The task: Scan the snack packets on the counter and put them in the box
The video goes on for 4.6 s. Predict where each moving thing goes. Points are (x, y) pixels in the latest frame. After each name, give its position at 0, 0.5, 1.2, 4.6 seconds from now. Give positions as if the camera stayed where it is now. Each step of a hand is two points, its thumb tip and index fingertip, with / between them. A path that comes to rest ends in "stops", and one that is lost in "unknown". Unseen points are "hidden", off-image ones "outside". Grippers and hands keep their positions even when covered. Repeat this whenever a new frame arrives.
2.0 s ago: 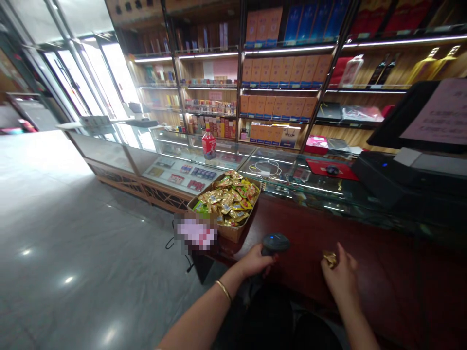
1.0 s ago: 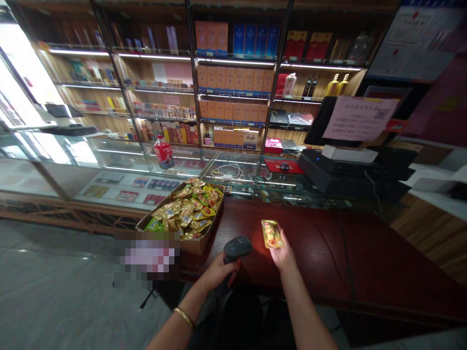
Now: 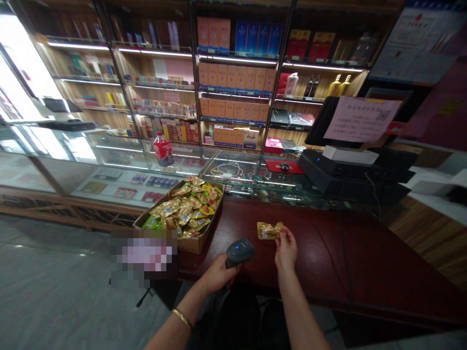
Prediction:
black handheld barcode scanner: (239, 255) (236, 250) (231, 248) (237, 246)
left hand: (244, 269)/(239, 270) (241, 263)/(238, 262) (238, 259)/(237, 258) (245, 257)/(241, 261)
right hand: (282, 230)/(283, 229) (277, 229)/(281, 226) (214, 193)/(210, 188) (306, 275)/(309, 265)

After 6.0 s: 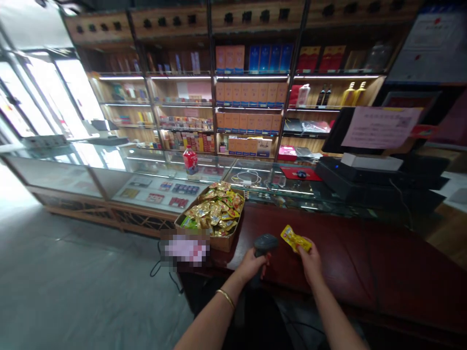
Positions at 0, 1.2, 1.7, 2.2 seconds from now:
black handheld barcode scanner: (264, 246) (274, 240) (301, 245) (330, 249)
left hand: (268, 258)/(267, 256) (280, 252)/(278, 240) (285, 267)/(287, 236) (213, 207)/(212, 192)
right hand: (296, 243)/(300, 237) (274, 266)/(280, 249) unknown

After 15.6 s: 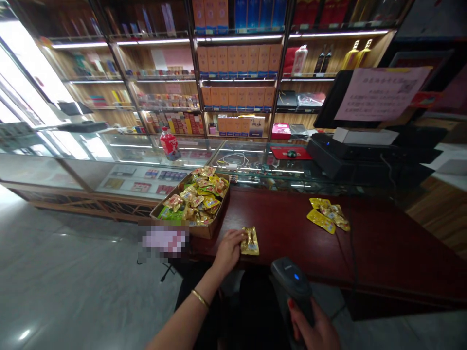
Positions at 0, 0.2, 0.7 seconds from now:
gold foil snack packet: (250, 241) (251, 240) (243, 232)
left hand: (238, 242)/(250, 236) (247, 233)/(245, 221) (243, 227)/(237, 217)
right hand: (290, 299)/(291, 316) (288, 302)/(291, 316) (283, 301)/(283, 309)

